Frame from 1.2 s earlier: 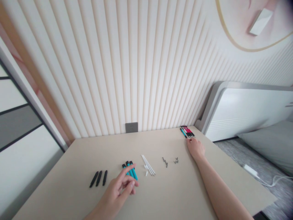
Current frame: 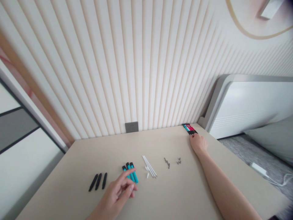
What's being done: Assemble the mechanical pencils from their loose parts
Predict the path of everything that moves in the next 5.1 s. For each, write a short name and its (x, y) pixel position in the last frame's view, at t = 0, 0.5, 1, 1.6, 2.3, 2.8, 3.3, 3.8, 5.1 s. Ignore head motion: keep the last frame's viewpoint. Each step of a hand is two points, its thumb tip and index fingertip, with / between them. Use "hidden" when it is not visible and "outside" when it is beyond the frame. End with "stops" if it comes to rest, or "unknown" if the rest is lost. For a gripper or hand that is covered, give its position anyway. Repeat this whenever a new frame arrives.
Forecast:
teal pencil barrel with black clip: (126, 172) (126, 172) (126, 172) (126, 172) (132, 185) (128, 170) (131, 174) stops
left hand: (131, 186)/(135, 172) (135, 194)/(141, 181) (128, 183)/(131, 170) (128, 187)/(130, 165) (133, 189)/(137, 182) (127, 176)/(129, 174) (125, 178)/(127, 177) (126, 179)/(128, 177) (125, 176)/(126, 175)
right hand: (192, 136)/(193, 138) (192, 136)/(194, 139) (184, 134)/(186, 138) (145, 182)/(144, 182) (146, 193)/(137, 192) (154, 167)/(154, 169) (157, 166)/(157, 170) (148, 177)/(149, 180) (159, 164)/(156, 168)

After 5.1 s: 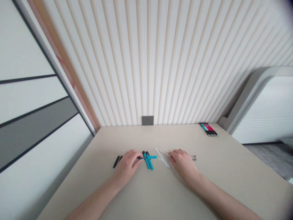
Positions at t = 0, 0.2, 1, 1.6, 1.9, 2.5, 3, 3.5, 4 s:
teal pencil barrel with black clip: (148, 158) (147, 157) (147, 156) (148, 158) (148, 160) (150, 161) (152, 165) (151, 163) (149, 157)
thin white refill tube: (167, 154) (165, 152) (162, 154) (161, 157) (161, 159) (163, 160) (166, 167) (165, 163) (161, 154)
small metal spring: (179, 154) (179, 154) (179, 154) (179, 154) (179, 154) (179, 154) (179, 154) (176, 154) (169, 151)
left hand: (142, 160)/(143, 159) (141, 159)/(142, 159) (141, 159)/(141, 159) (141, 160)/(142, 160) (142, 161)/(141, 163) (143, 162)/(143, 163) (146, 166)/(146, 167) (145, 165)/(145, 166) (142, 159)/(141, 160)
right hand: (172, 156)/(169, 159) (172, 153)/(166, 153) (170, 156)/(163, 155) (166, 159)/(164, 159) (167, 160)/(164, 160) (170, 153)/(166, 157) (183, 149)/(183, 151) (177, 152)/(176, 155) (170, 153)/(168, 152)

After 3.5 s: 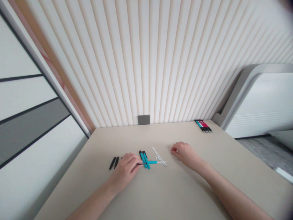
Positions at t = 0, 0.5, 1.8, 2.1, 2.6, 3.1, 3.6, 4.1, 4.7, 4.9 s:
teal pencil barrel with black clip: (148, 163) (145, 156) (147, 161) (147, 160) (141, 156) (139, 154) (139, 155) (117, 146) (121, 152) (124, 150)
thin white refill tube: (161, 162) (158, 152) (158, 159) (160, 160) (152, 155) (150, 153) (150, 155) (128, 140) (132, 149) (136, 147)
black pencil grip: (122, 158) (122, 158) (122, 158) (122, 158) (122, 158) (122, 158) (122, 158) (122, 158) (123, 159) (133, 156)
small metal spring: (173, 152) (165, 150) (160, 158) (163, 160) hidden hidden hidden (132, 139) (138, 143) (140, 144)
left hand: (142, 165)/(142, 166) (138, 159)/(138, 160) (140, 163)/(141, 163) (141, 163)/(141, 164) (135, 158)/(135, 158) (132, 157)/(133, 156) (133, 158)/(134, 157) (112, 150)/(112, 148) (119, 154)/(120, 153) (118, 154)/(120, 153)
right hand: (173, 150)/(173, 153) (166, 151)/(164, 150) (161, 157)/(157, 158) (176, 144)/(174, 143) (172, 157)/(169, 156) (174, 155)/(172, 156) (177, 156)/(174, 156) (174, 159)/(171, 158) (120, 169)/(123, 168) (118, 170)/(121, 169)

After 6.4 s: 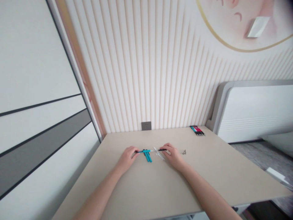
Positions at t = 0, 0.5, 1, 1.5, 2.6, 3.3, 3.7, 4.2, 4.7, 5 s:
teal pencil barrel with black clip: (143, 151) (149, 153) (151, 151) (151, 153) (151, 153) (151, 153) (150, 151) (150, 151) (151, 153) (152, 155)
small metal cone tip: hidden hidden hidden hidden hidden hidden (182, 151) (174, 148) (165, 152) (166, 155)
left hand: (139, 153)/(139, 153) (145, 155)/(145, 155) (146, 153)/(147, 153) (146, 154)/(147, 155) (146, 155)/(147, 155) (146, 155)/(146, 155) (145, 153)/(145, 153) (146, 153)/(146, 153) (147, 155)/(147, 154) (148, 156)/(148, 156)
right hand: (163, 151)/(159, 150) (161, 153)/(158, 149) (162, 151)/(159, 147) (163, 150)/(161, 157) (164, 150)/(164, 159) (165, 150)/(165, 156) (182, 151)/(184, 152) (174, 146)/(174, 148) (165, 152)/(165, 152) (166, 150)/(167, 160)

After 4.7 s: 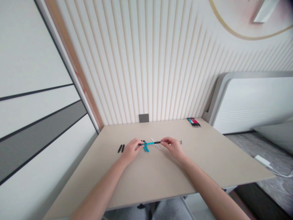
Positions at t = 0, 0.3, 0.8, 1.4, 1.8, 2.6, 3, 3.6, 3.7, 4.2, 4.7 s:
teal pencil barrel with black clip: (148, 144) (149, 145) (148, 144) (149, 145) (148, 145) (145, 141) (146, 148) (147, 151) (146, 151) (147, 150) (146, 139)
black pencil grip: (157, 142) (159, 145) (158, 144) (159, 144) (157, 143) (150, 150) (148, 159) (146, 162) (146, 161) (146, 161) (150, 147)
small metal cone tip: (162, 142) (162, 145) (162, 143) (162, 144) (161, 143) (155, 156) (151, 164) (148, 168) (147, 167) (147, 167) hidden
left hand: (143, 146)/(144, 145) (144, 147)/(144, 147) (143, 146)/(144, 147) (144, 147)/(145, 147) (144, 146)/(144, 146) (145, 142)/(140, 131) (150, 147)/(146, 135) (151, 149)/(149, 138) (150, 148)/(149, 137) (150, 147)/(148, 137) (146, 142)/(139, 131)
right hand: (161, 142)/(161, 142) (162, 141)/(163, 150) (162, 143)/(162, 147) (162, 142)/(163, 150) (162, 143)/(160, 145) (154, 152)/(154, 160) (151, 158)/(155, 165) (152, 155)/(154, 163) (152, 156)/(154, 163) (152, 156)/(155, 163) (154, 153)/(154, 155)

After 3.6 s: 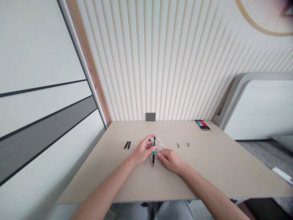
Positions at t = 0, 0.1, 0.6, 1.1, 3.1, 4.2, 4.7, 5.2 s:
teal pencil barrel with black clip: (154, 150) (153, 149) (154, 149) (154, 138) (195, 121) (191, 118) stops
teal pencil barrel with black clip: (150, 146) (150, 146) (150, 146) (150, 146) (150, 146) (150, 149) (152, 155) (150, 149)
black pencil grip: (153, 160) (153, 159) (153, 159) (158, 146) (198, 125) (193, 121) stops
small metal cone tip: (153, 166) (152, 165) (152, 165) hidden hidden (194, 123) stops
left hand: (157, 148)/(156, 137) (157, 147)/(155, 136) (157, 146)/(155, 136) (153, 140)/(146, 128) unknown
right hand: (158, 154)/(159, 162) (158, 155)/(159, 162) (158, 155)/(160, 162) (160, 152)/(160, 154) (200, 128)/(203, 132) (155, 151)/(153, 151) (153, 158)/(155, 154) (157, 149)/(156, 151)

